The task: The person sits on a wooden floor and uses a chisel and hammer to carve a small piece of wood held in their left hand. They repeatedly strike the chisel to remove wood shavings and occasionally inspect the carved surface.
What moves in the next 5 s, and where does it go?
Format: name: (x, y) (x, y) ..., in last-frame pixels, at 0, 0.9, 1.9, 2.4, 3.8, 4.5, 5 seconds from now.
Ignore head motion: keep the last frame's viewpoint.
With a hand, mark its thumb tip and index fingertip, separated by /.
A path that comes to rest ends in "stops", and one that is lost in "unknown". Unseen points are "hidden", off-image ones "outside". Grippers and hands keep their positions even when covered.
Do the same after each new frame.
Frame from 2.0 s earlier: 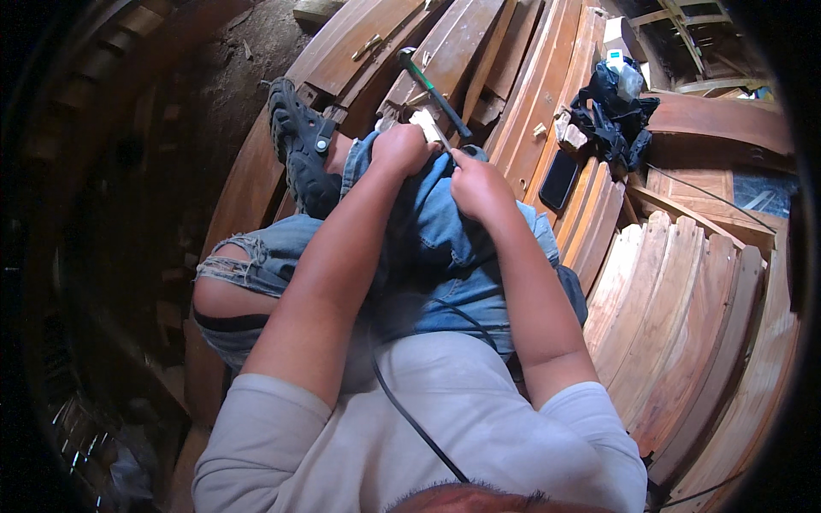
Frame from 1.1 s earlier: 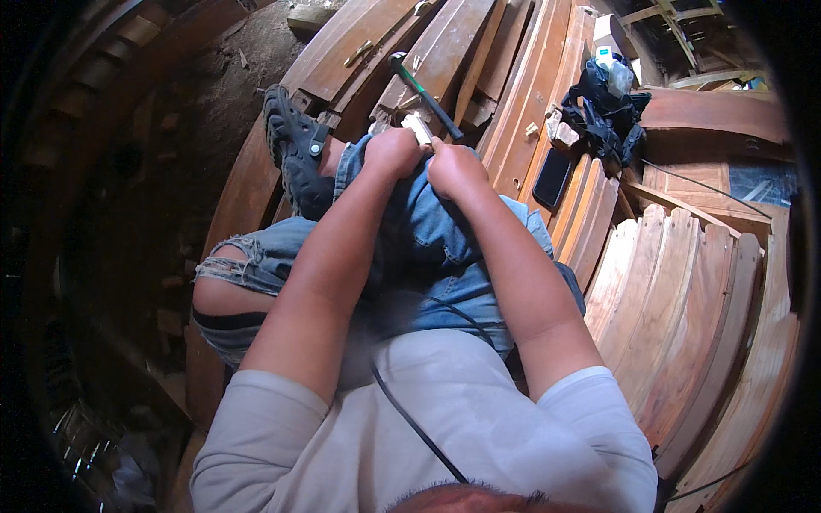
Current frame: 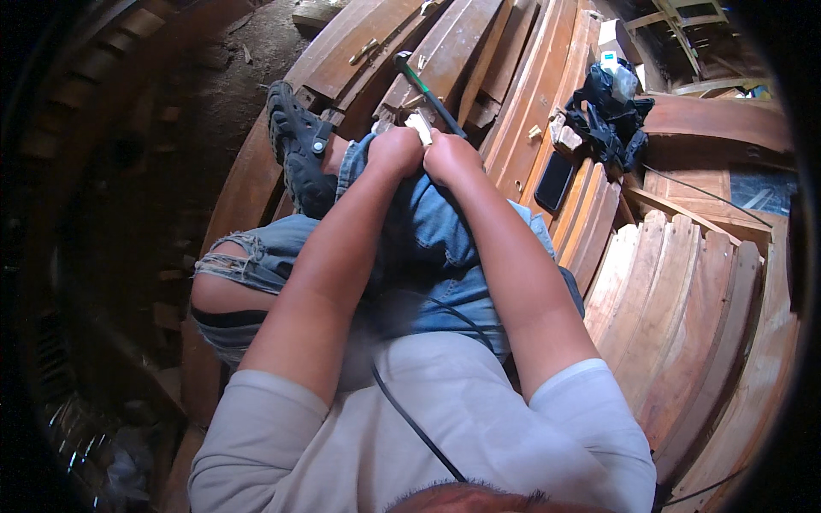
metal chisel: (431, 131) (435, 145) (437, 148) (436, 139) (431, 130) (436, 151) (432, 140)
right hand: (435, 146)/(436, 140) (447, 170)/(445, 159) (451, 178)/(449, 166) (441, 161)/(440, 151) (435, 145)/(435, 142) (451, 186)/(448, 165) (439, 160)/(438, 152)

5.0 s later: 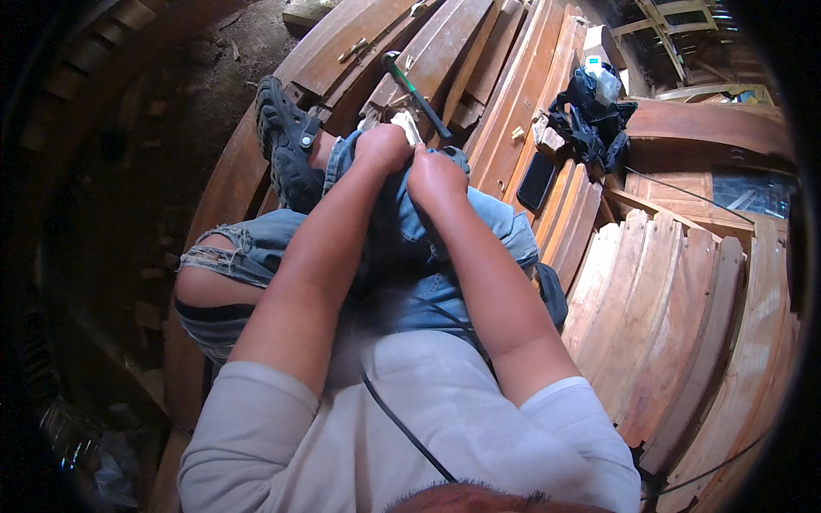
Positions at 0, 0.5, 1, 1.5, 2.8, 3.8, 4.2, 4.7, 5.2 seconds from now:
left hand: (405, 150)/(395, 148) (406, 144)/(395, 143) (415, 151)/(395, 146) (404, 146)/(396, 145) (414, 150)/(393, 146) (404, 144)/(389, 136) (412, 146)/(391, 140) (409, 144)/(389, 136) (402, 139)/(382, 132)
right hand: (424, 158)/(423, 151) (423, 145)/(422, 139) (436, 179)/(433, 160) (422, 144)/(424, 147) (443, 167)/(436, 151) (406, 145)/(410, 137) (442, 165)/(431, 150) (437, 164)/(427, 151) (426, 159)/(419, 149)

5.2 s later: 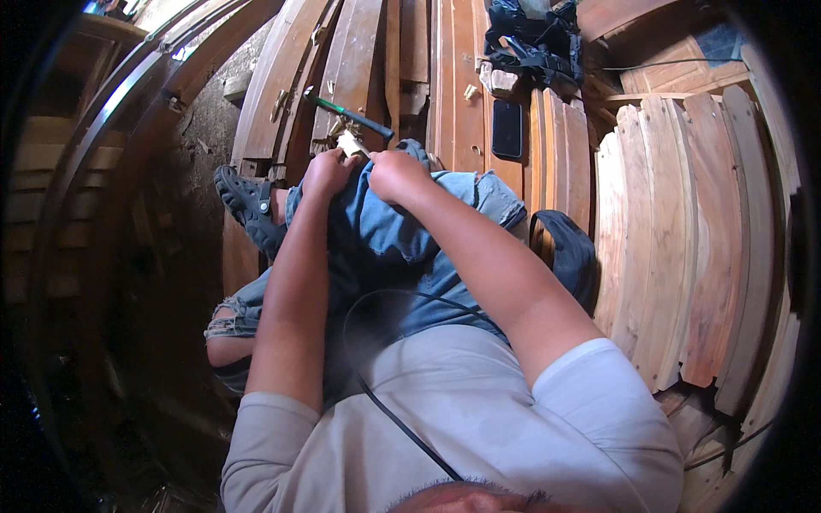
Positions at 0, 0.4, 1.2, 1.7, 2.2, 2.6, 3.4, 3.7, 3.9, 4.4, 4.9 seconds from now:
right hand: (380, 167)/(375, 160) (389, 160)/(381, 154) (382, 170)/(378, 161) (390, 162)/(382, 154) (398, 167)/(384, 160) (393, 173)/(381, 164) (366, 169)/(364, 166) (395, 174)/(384, 165) (397, 173)/(381, 161) (366, 172)/(369, 167) (392, 174)/(384, 168)

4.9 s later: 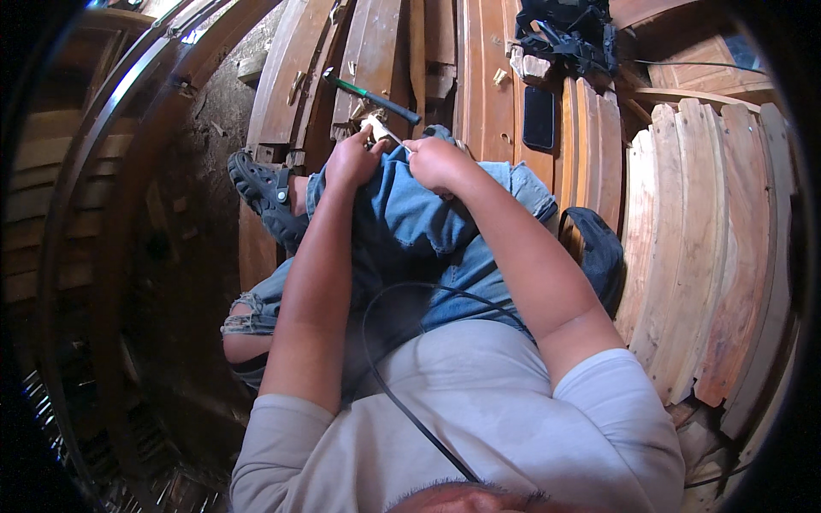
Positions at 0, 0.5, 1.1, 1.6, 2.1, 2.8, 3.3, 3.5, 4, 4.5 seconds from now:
metal chisel: (396, 140) (392, 135) (390, 135) (396, 135) (390, 136) (386, 126) (396, 134) (393, 135) (389, 134) (384, 133)
right hand: (417, 161)/(408, 154) (409, 164)/(404, 158) (400, 164)/(401, 171) (418, 164)/(406, 148) (408, 152)/(392, 135) (394, 143)/(391, 130) (424, 154)/(411, 140) (421, 153)/(410, 140) (413, 156)/(404, 138) (402, 156)/(398, 148)

